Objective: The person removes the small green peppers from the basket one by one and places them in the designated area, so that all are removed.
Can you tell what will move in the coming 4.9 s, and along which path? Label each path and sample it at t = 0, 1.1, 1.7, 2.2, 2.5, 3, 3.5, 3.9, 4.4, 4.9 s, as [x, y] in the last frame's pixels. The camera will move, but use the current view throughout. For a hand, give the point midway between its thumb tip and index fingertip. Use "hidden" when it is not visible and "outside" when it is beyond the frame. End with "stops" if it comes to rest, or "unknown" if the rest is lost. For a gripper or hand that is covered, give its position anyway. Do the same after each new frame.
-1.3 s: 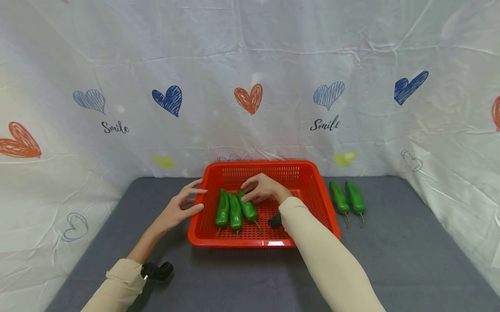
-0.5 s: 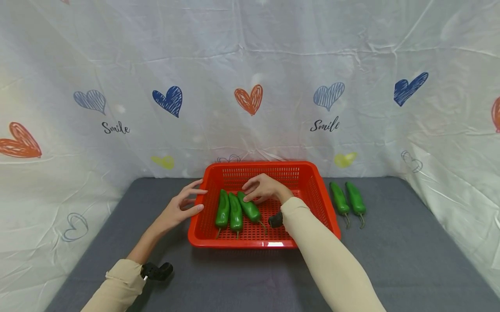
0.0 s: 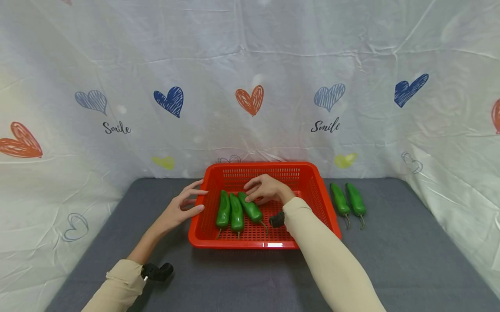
small green pepper: [251, 208] [251, 196] [256, 185] [264, 177] [272, 175] [285, 174] [307, 175] [328, 175] [353, 183] [366, 190]
right hand: [243, 195] [245, 182] [251, 171] [261, 162] [270, 159] [284, 157] [305, 158] [327, 158] [352, 167] [366, 174]

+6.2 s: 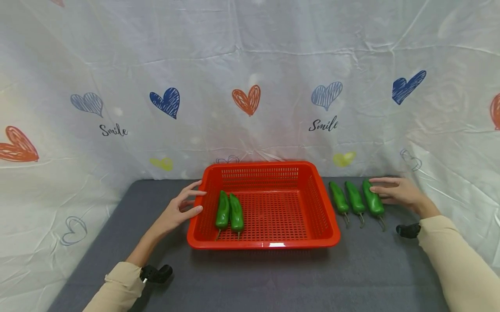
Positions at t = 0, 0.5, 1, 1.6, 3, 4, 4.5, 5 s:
right hand: [370, 186] [368, 187] [372, 185] [363, 170] [320, 154] [285, 151] [273, 156] [260, 162]

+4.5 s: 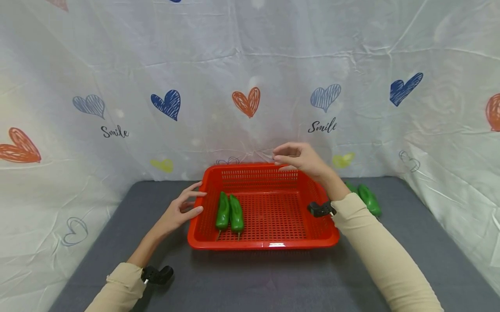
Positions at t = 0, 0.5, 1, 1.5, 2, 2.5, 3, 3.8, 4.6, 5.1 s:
small green pepper: [237, 214] [237, 214] [237, 214] [237, 214] [237, 214] [237, 214] [236, 215] [237, 215] [242, 208] [250, 197]
right hand: [273, 157] [260, 163] [247, 169] [235, 178] [228, 186] [233, 196] [232, 199] [231, 201] [236, 193] [244, 182]

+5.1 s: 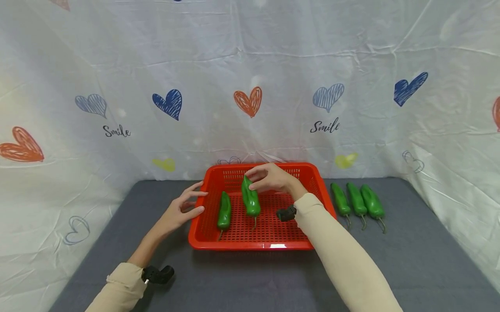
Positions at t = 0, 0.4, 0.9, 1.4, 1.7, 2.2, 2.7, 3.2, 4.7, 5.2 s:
small green pepper: [251, 198] [256, 192] [259, 186] [266, 181] [273, 180] [287, 179] [300, 180] [319, 181] [382, 189] [392, 193]
right hand: [245, 182] [251, 177] [256, 170] [263, 164] [271, 162] [285, 161] [299, 163] [319, 163] [381, 172] [390, 177]

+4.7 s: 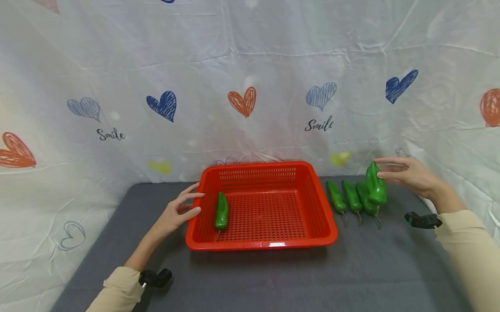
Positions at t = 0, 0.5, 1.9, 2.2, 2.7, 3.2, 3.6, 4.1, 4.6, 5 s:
small green pepper: [376, 185] [386, 189] [384, 199] stops
right hand: [376, 168] [384, 173] [381, 186] [382, 186] [386, 181] [381, 171] [366, 159] [330, 151] [304, 149] [289, 149]

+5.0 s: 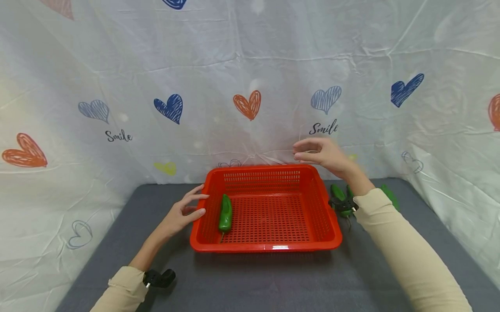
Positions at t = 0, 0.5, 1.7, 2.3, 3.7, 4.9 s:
right hand: [294, 152] [271, 156] [239, 171] [229, 180] [224, 199] [222, 201]

